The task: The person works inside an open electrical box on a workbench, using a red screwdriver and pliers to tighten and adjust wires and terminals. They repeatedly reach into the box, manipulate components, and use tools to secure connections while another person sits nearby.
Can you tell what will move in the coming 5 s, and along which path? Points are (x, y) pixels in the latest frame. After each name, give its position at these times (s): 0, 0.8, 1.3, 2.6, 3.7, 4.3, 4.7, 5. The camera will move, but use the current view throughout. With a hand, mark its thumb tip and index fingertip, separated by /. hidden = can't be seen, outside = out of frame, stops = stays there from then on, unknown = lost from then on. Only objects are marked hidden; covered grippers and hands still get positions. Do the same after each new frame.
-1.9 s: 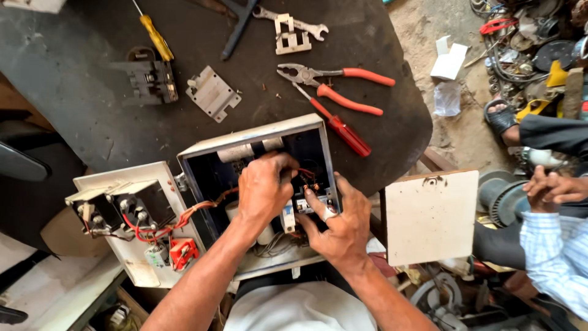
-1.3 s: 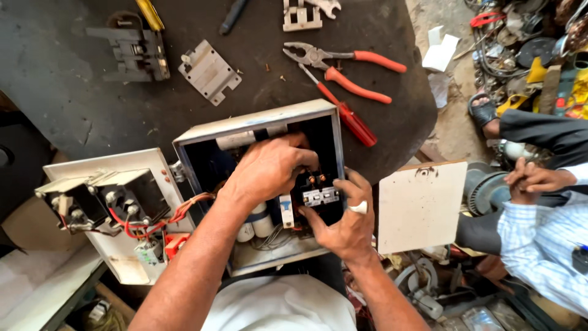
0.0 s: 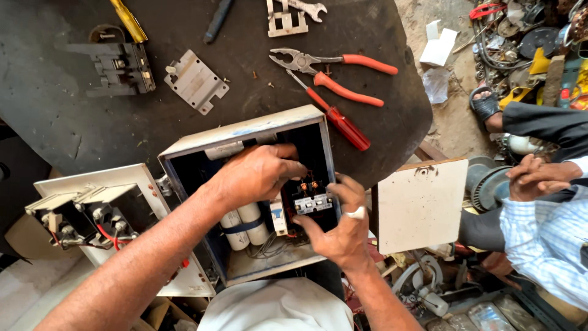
red screwdriver: (332, 113) (411, 286) (339, 255) (313, 263) (454, 208) (365, 136) stops
thin red wire: hidden (299, 191) (299, 191) (299, 191) (317, 177) (315, 169) (300, 167) (300, 167)
left hand: (286, 184)/(306, 173) (315, 209)/(300, 171) (311, 206)/(304, 177) (310, 227)/(316, 213) (284, 189)/(288, 173) (286, 185)/(298, 176) (288, 186)/(309, 161) (288, 186)/(312, 162)
right hand: (300, 220)/(335, 188) (408, 275)/(418, 248) (336, 274)/(362, 282) outside/(303, 322) (473, 213)/(479, 202) (369, 162)/(395, 148) (318, 203)/(332, 186) (295, 214)/(320, 189)

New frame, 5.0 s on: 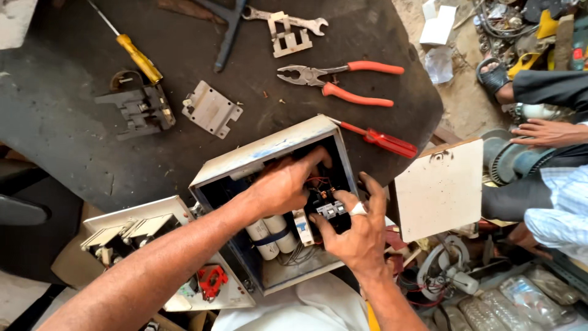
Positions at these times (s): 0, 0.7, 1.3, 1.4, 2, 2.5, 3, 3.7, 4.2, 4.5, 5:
thin red wire: (317, 179) (333, 182) hidden hidden hidden hidden (334, 182) hidden hidden hidden hidden
left hand: (305, 192)/(325, 166) (297, 192)/(307, 185) (300, 194)/(306, 185) (300, 192)/(306, 183) (296, 191)/(311, 180) (297, 193)/(307, 182) (291, 191)/(300, 184) (295, 194)/(301, 183) (298, 193)/(306, 181) (293, 192)/(307, 181) (303, 184)/(310, 176)
right hand: (315, 218)/(336, 192) (310, 217)/(330, 190) (305, 220)/(323, 193) (305, 218)/(324, 190) (307, 217)/(324, 184) (305, 217)/(318, 182) (306, 211)/(317, 186) (307, 197)/(315, 191) (308, 194)/(319, 185) (312, 192)/(323, 183) (315, 209)/(322, 181)

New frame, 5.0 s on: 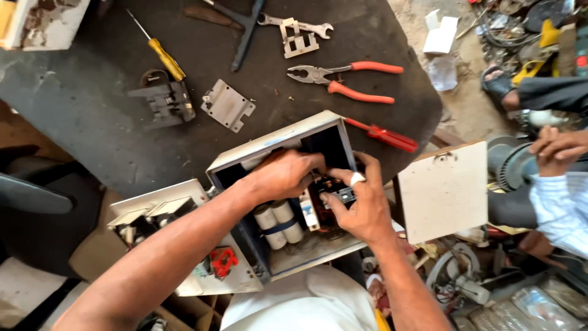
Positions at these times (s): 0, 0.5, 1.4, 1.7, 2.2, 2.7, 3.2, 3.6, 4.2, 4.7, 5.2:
orange-handled pliers: (340, 78) (340, 78) (340, 78) (343, 70) (423, 110) (380, 174) (374, 182) (376, 188) (381, 187) (416, 124) (371, 108)
thin red wire: hidden hidden hidden hidden (329, 152) (327, 157) (324, 163) (331, 170) (334, 171) hidden hidden
left hand: (310, 177)/(317, 169) (310, 180)/(314, 170) (315, 167)/(318, 156) (319, 165)/(323, 154) (318, 165)/(326, 152) (321, 163)/(328, 152) (320, 168)/(328, 157) (323, 172)/(331, 165) (327, 175)/(338, 168) (328, 174)/(336, 167) (334, 174)/(337, 167)
right hand: (322, 199)/(328, 172) (328, 186)/(330, 171) (328, 164)/(333, 153) (379, 84)/(377, 64) (453, 135)/(450, 114) (419, 185)/(404, 174) (414, 194)/(399, 186) (423, 209)/(406, 196) (433, 208)/(412, 193) (422, 149)/(433, 126) (352, 177)/(338, 171)

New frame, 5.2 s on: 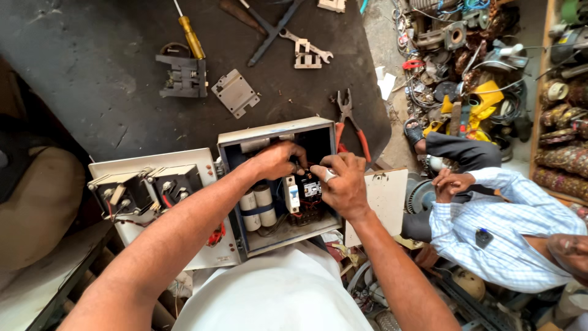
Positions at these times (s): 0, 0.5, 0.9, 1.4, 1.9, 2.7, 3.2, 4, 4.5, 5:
left hand: (303, 174)/(306, 168) (299, 169)/(308, 165) (298, 169)/(309, 153) (299, 166)/(310, 152) (300, 166)/(305, 158) (304, 167)/(309, 155) (302, 163)/(310, 150) (291, 151)/(294, 144) (292, 162)/(290, 156) (277, 163)/(271, 153)
right hand: (321, 176)/(313, 169) (317, 167)/(310, 162) (312, 170)/(310, 164) (311, 168)/(309, 162) (313, 169)/(311, 161) (308, 167)/(313, 159) (319, 164)/(307, 153) (304, 159)/(317, 138) (303, 170)/(304, 161) (299, 169)/(300, 162)

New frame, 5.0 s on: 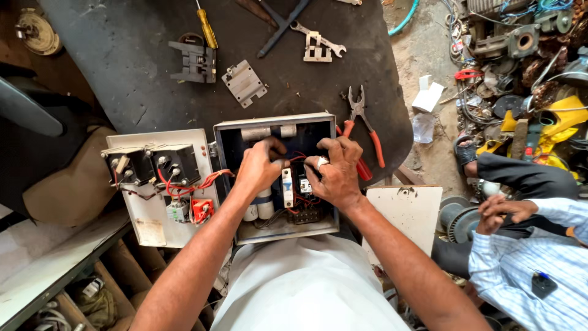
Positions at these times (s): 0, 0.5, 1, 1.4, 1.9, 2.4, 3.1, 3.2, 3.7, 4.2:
left hand: (287, 161)/(282, 151) (292, 166)/(296, 151) (300, 163)/(306, 157) (300, 165)/(304, 159) (303, 160)/(307, 156) (313, 158)/(316, 153) (316, 159)/(324, 150) (316, 158)/(323, 149) stops
right hand: (306, 169)/(308, 161) (302, 173)/(305, 165) (310, 171)/(310, 163) (315, 162)/(314, 154) (313, 169)/(309, 160) (318, 160)/(319, 154) (325, 158)/(325, 152) (325, 156)/(326, 151) (324, 154)/(328, 148) (324, 143)/(333, 136)

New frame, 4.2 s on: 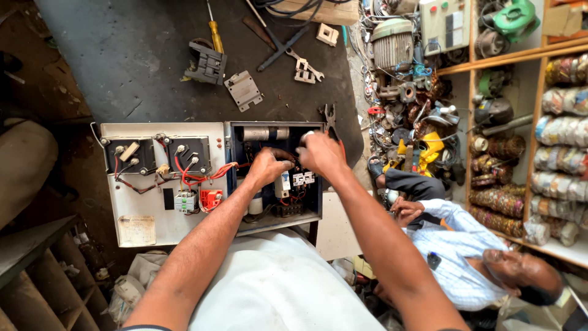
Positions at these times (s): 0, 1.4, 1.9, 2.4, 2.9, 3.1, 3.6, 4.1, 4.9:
orange-handled pliers: (331, 127) (331, 127) (326, 129) (346, 138) (329, 160) (325, 161) (324, 157) stops
left hand: (296, 163)/(297, 157) (283, 161)/(283, 155) (287, 163)/(288, 158) (285, 165)/(285, 160) (286, 168)/(286, 161) (286, 168)/(286, 160) (286, 167)/(286, 157) (288, 163)/(285, 156) (284, 165)/(286, 158)
right hand: (296, 150)/(302, 145) (284, 160)/(288, 153) (312, 141)/(324, 136) (338, 147)/(335, 137) (349, 175)/(342, 163) (348, 175)/(336, 162) (351, 172)/(336, 158) (339, 168)/(335, 156) (352, 158)/(342, 157)

